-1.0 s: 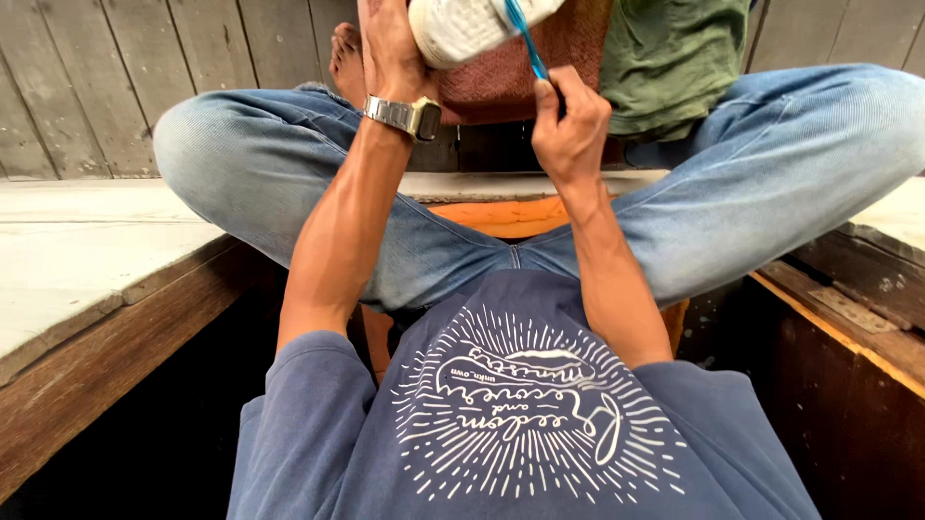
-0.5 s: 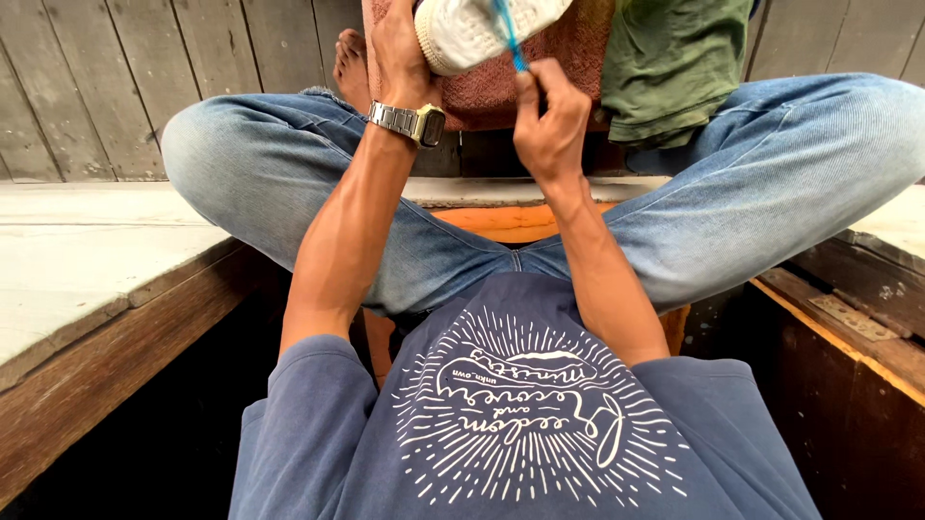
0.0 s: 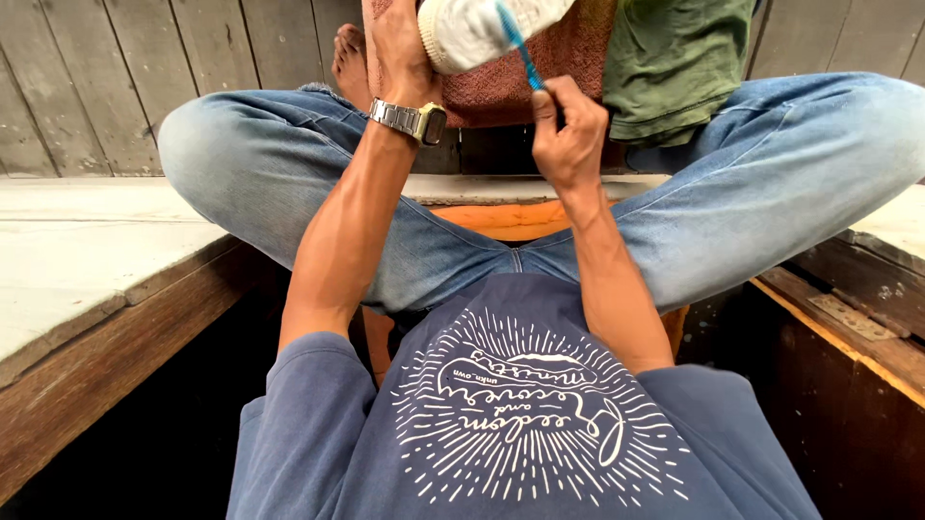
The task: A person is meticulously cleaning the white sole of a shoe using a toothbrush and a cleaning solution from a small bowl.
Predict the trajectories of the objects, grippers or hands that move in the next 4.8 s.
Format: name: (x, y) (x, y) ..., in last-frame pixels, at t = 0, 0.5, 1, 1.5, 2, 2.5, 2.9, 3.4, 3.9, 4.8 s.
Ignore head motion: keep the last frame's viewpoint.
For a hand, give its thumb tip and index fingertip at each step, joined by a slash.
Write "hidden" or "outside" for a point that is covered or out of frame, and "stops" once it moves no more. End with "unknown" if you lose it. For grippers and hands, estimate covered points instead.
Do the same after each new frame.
white sneaker: (487, 23) (479, 26) (488, 30) (471, 25) (478, 32) (467, 27) (475, 25) stops
blue toothbrush: (526, 62) (513, 54) (536, 59) (512, 60) (542, 62) (527, 54) (549, 56) (540, 58) (543, 53) (572, 34)
left hand: outside/(398, 21) outside/(399, 19) outside/(402, 17) outside/(407, 20) outside/(389, 20) (399, 19)/(377, 21) outside/(399, 6) outside outside/(401, 0) (394, 2)/(394, 20)
right hand: (535, 89)/(536, 101) (526, 78)/(529, 92) (540, 84)/(542, 95) (527, 83)/(529, 99) (544, 84)/(546, 100) (542, 73)/(545, 90) (553, 80)/(552, 98) (550, 82)/(552, 99) (556, 75)/(554, 91) (573, 64)/(571, 83)

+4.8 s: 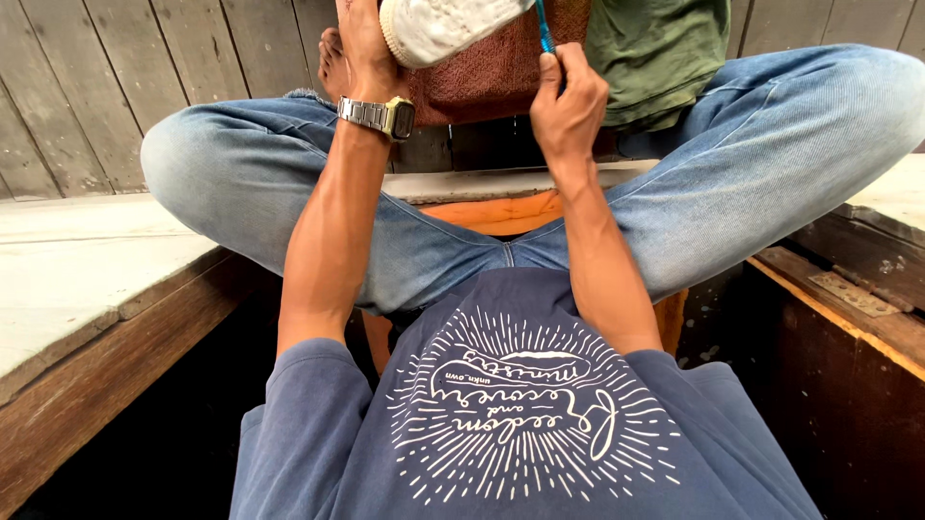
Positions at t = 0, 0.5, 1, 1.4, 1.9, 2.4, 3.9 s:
blue toothbrush: (543, 29) (515, 56) (542, 24) (515, 41) (539, 37) (566, 45) (550, 21)
left hand: (370, 9)/(371, 26) (373, 8)/(361, 24) outside/(364, 25) outside/(372, 20) outside/(376, 16) outside/(376, 1) unknown
right hand: (546, 59)/(548, 78) (528, 76)/(533, 90) (542, 45)/(542, 66) (524, 60)/(527, 76) (540, 59)/(544, 73) (576, 62)/(588, 67) (553, 40)/(554, 60)

